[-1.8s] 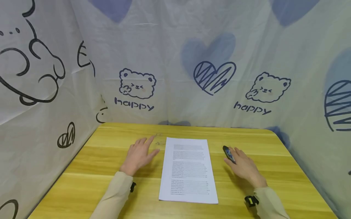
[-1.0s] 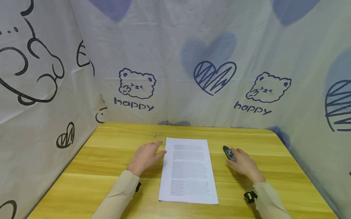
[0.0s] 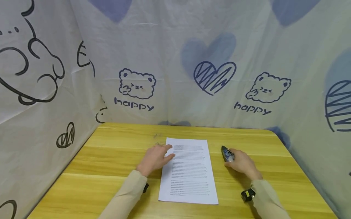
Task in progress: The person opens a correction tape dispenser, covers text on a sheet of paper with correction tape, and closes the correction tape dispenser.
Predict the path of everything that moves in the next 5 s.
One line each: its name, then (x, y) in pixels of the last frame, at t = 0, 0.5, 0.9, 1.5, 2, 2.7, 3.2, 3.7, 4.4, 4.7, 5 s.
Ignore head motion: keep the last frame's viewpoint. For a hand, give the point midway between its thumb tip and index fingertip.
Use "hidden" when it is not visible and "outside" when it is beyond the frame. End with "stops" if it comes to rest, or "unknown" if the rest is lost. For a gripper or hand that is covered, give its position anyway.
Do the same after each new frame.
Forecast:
blue correction tape dispenser: (228, 155) (220, 155) (206, 156) (195, 158) (194, 160) (195, 152) (199, 150) (199, 150) (199, 150) (202, 149) (204, 148)
small dark dispenser cap: (223, 148) (213, 147) (198, 148) (186, 150) (184, 153) (183, 148) (185, 147) (186, 148) (184, 147) (175, 146) (173, 144)
left hand: (173, 149) (179, 149) (182, 149) (185, 146) (186, 150) (186, 145) (187, 145) (187, 146) (185, 145) (178, 143) (176, 142)
right hand: (223, 154) (216, 153) (203, 154) (192, 156) (189, 156) (190, 148) (190, 145) (191, 146) (190, 145) (195, 145) (197, 144)

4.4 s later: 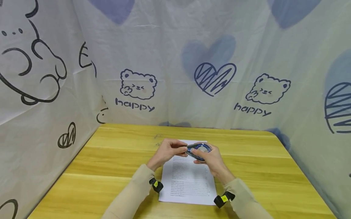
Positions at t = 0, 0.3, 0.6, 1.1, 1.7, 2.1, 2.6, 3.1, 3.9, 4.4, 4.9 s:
blue correction tape dispenser: (199, 150) (203, 149) (204, 149) (204, 149) (201, 149) (199, 148) (196, 147) (196, 146) (193, 141) (192, 140) (189, 139)
small dark dispenser cap: (185, 148) (176, 147) (173, 145) (169, 146) (154, 153) (151, 156) hidden hidden hidden hidden hidden
left hand: (186, 145) (179, 144) (177, 143) (172, 146) (158, 154) (155, 156) (156, 157) (157, 154) (172, 150) (174, 154) (173, 154)
right hand: (191, 145) (195, 145) (197, 144) (197, 145) (196, 144) (194, 144) (191, 144) (192, 144) (189, 140) (189, 138) (185, 138)

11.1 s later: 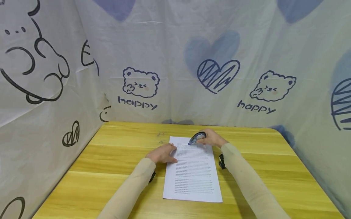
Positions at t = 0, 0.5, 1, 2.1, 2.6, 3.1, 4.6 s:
blue correction tape dispenser: (197, 137) (199, 138) (200, 138) (203, 139) (204, 138) (205, 138) (202, 136)
right hand: (195, 139) (196, 137) (197, 138) (200, 138) (202, 137) (202, 137) (198, 138)

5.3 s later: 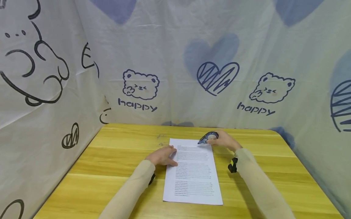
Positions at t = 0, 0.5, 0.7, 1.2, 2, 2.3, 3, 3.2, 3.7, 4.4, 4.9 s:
blue correction tape dispenser: (208, 137) (204, 142) (202, 143) (195, 144) (193, 144) (194, 143) (193, 143) stops
right hand: (205, 139) (200, 143) (198, 144) (191, 143) (190, 143) stops

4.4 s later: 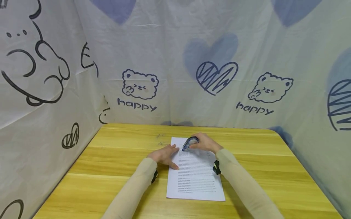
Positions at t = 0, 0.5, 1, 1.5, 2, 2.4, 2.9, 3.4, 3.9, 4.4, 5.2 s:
blue correction tape dispenser: (190, 143) (190, 142) (191, 143) (193, 143) (194, 142) (195, 142) (197, 143) (198, 143) (199, 143) (200, 143) (202, 143)
right hand: (187, 141) (187, 142) (188, 142) (189, 142) (191, 142) (191, 142) (193, 143) (194, 143) (195, 143) (196, 143) (198, 143)

